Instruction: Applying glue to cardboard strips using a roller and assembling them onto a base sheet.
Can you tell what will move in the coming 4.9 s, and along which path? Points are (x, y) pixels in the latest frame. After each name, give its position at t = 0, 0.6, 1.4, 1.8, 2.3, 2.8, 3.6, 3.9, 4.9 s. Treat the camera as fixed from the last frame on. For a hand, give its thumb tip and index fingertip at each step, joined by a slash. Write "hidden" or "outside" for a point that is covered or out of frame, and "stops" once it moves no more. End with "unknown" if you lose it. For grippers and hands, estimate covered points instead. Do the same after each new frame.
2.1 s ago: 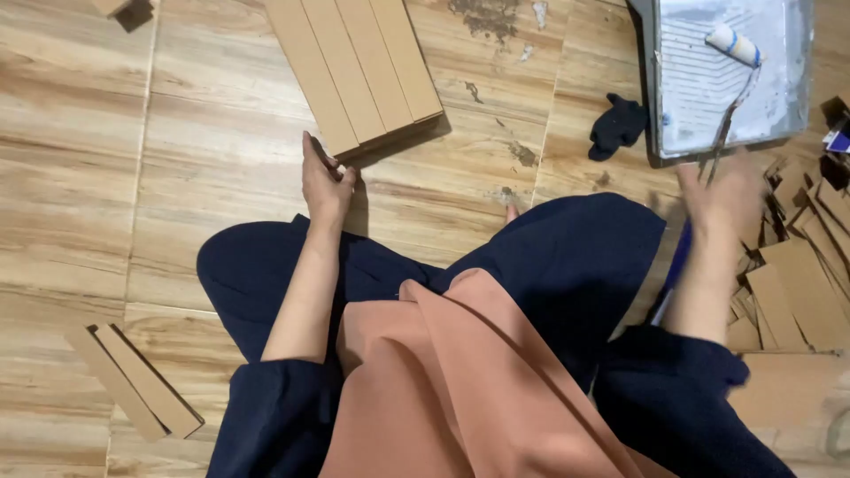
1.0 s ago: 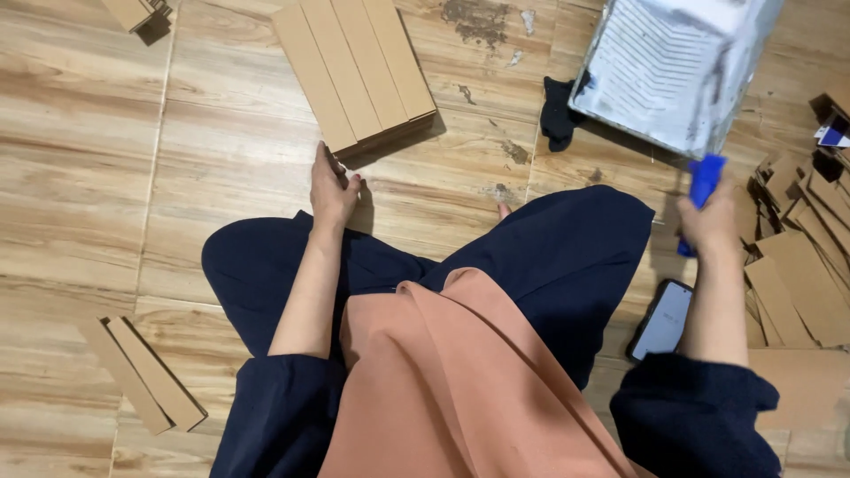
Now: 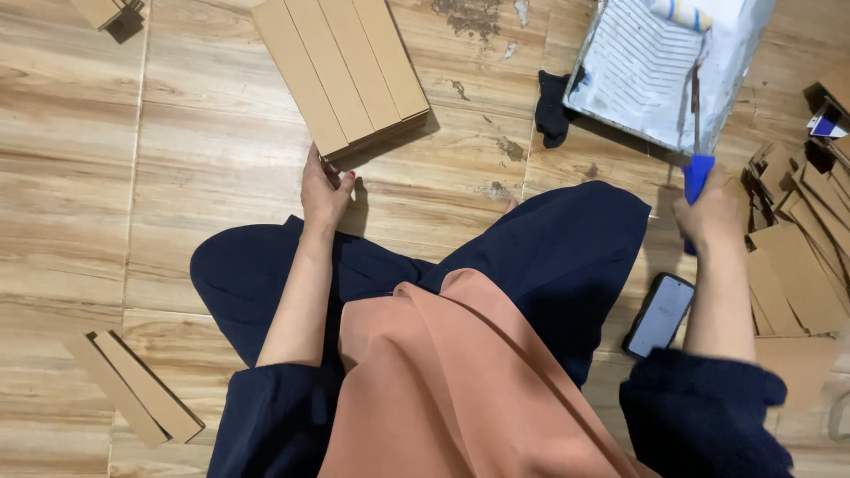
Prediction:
paint roller with blue handle: (696, 119) (632, 149) (431, 120) (469, 182) (482, 200) (492, 183) (422, 81) (437, 117) (394, 130)
left hand: (348, 177)/(318, 139) (348, 173)/(329, 158) (340, 158)/(328, 160) (334, 158)/(322, 159) (336, 158)/(325, 158) (339, 161)/(327, 157) stops
right hand: (690, 207)/(711, 167) (660, 252)/(679, 186) (484, 207)/(468, 165) (538, 284)/(525, 242) (551, 309)/(538, 263) (561, 294)/(548, 242) (475, 171)/(460, 126) (496, 221)/(486, 170) (476, 217)/(454, 177)

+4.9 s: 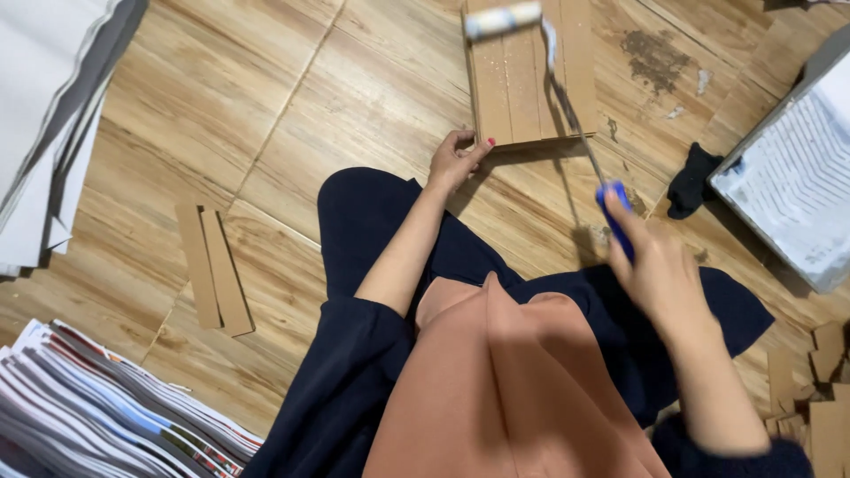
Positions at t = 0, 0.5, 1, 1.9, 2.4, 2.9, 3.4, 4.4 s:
paint roller with blue handle: (578, 130) (569, 123) (595, 243) (594, 260) (626, 252) (644, 204) (651, 246) (843, 274)
left hand: (491, 144)/(472, 136) (489, 144)/(468, 136) (424, 114)/(464, 131) (407, 116)/(449, 122) (413, 116)/(453, 123) (489, 143)/(478, 114) (484, 146)/(476, 112) (480, 144)/(475, 108)
right hand: (616, 244)/(614, 197) (596, 236)/(598, 188) (641, 373)/(638, 314) (632, 399)/(637, 342) (651, 385)/(656, 331) (662, 325)/(670, 275) (670, 385)/(679, 330) (801, 344)/(835, 328)

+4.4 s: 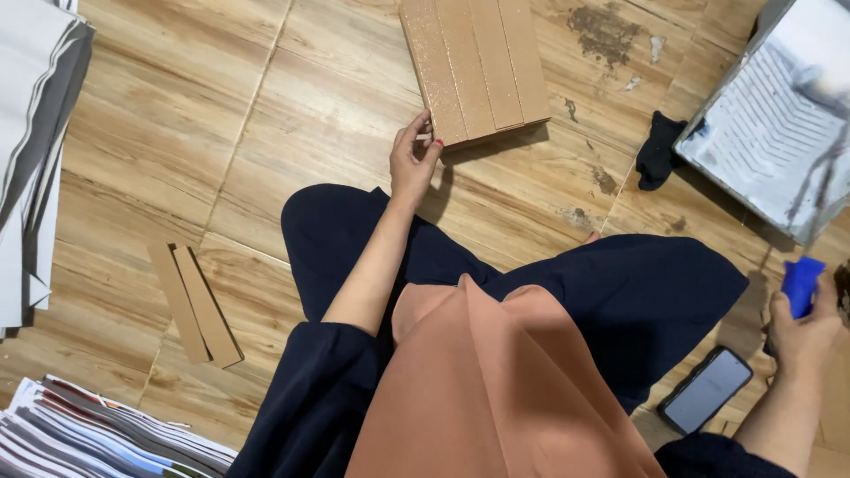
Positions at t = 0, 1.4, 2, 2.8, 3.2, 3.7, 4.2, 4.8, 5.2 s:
paint roller with blue handle: (813, 226) (724, 279) (724, 279) (724, 279) (807, 216) outside outside (844, 243) (640, 171)
panel of four cardboard strips: (474, 61) (470, 65) (354, 64) (218, 99) (221, 87) stops
left hand: (438, 147)/(427, 111) (410, 128)/(409, 118) (299, 148)/(296, 135) (216, 169)/(180, 165) (438, 143)/(412, 99) (452, 152)/(432, 116) (454, 151)/(437, 114) (455, 151)/(436, 115) (447, 138)/(435, 107)
right hand: (784, 299)/(815, 278) (541, 135)/(536, 120) (442, 113)/(435, 104) (537, 117)/(531, 105) (750, 307)/(784, 324) (803, 263)/outside (822, 313)/outside outside (690, 313)/(705, 259)

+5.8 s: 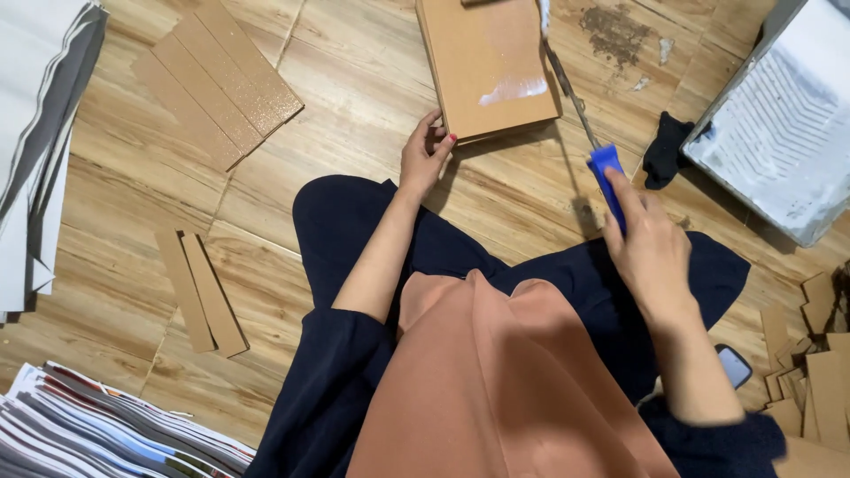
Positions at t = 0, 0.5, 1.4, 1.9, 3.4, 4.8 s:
paint roller with blue handle: (580, 113) (609, 196) (597, 81) (548, 134) (556, 155) (623, 235)
left hand: (454, 136)/(440, 113) (455, 138)/(442, 110) (455, 138)/(443, 113) (451, 138)/(438, 115) (371, 128)/(387, 117) (404, 122)/(414, 113)
right hand: (610, 217)/(609, 171) (647, 320)/(651, 277) (624, 192)/(626, 143) (598, 249)/(592, 205) (617, 264)/(608, 216) (676, 361)/(676, 312)

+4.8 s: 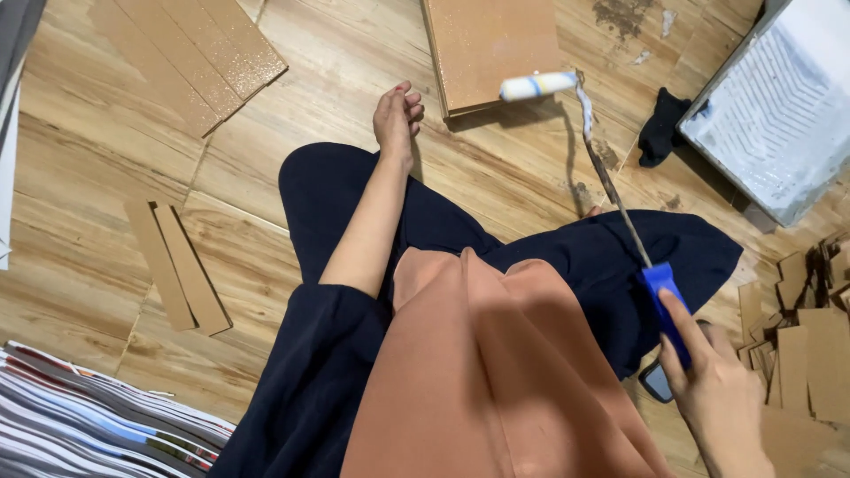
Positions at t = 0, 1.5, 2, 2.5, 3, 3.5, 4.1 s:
paint roller with blue handle: (624, 215) (606, 92) (644, 220) (597, 202) (606, 206) (526, 55) (616, 78)
left hand: (398, 93)/(408, 84) (442, 113)/(439, 91) (432, 107)/(436, 91) (370, 97)/(390, 86) (368, 97)/(390, 86) (418, 108)/(414, 96) (438, 116)/(438, 95)
right hand: (669, 342)/(672, 293) (637, 219)/(645, 169) (704, 365)/(704, 308) (672, 322)/(656, 273) (691, 331)/(681, 282) (575, 180)/(566, 132) (646, 205)/(660, 153)

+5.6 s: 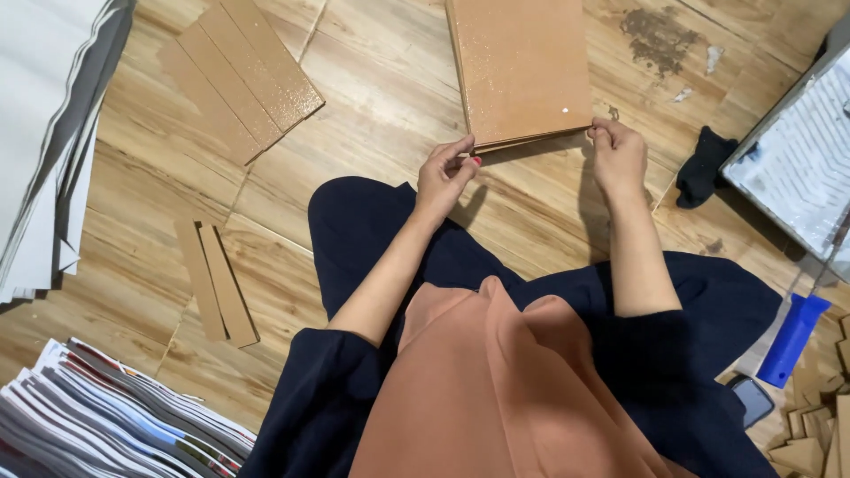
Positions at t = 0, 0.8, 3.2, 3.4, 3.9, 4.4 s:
plain cardboard sheet: (521, 64) (519, 77) hidden (359, 2) stops
gray glue tray: (804, 159) (804, 159) (804, 159) (804, 159) (804, 159) (805, 121)
left hand: (476, 164)/(471, 137) (453, 118)/(457, 104) unknown
right hand: (602, 134)/(593, 123) (592, 119)/(581, 119) (409, 127)/(408, 99) (400, 106)/(397, 78) (408, 102)/(400, 71) (742, 164)/(756, 146)

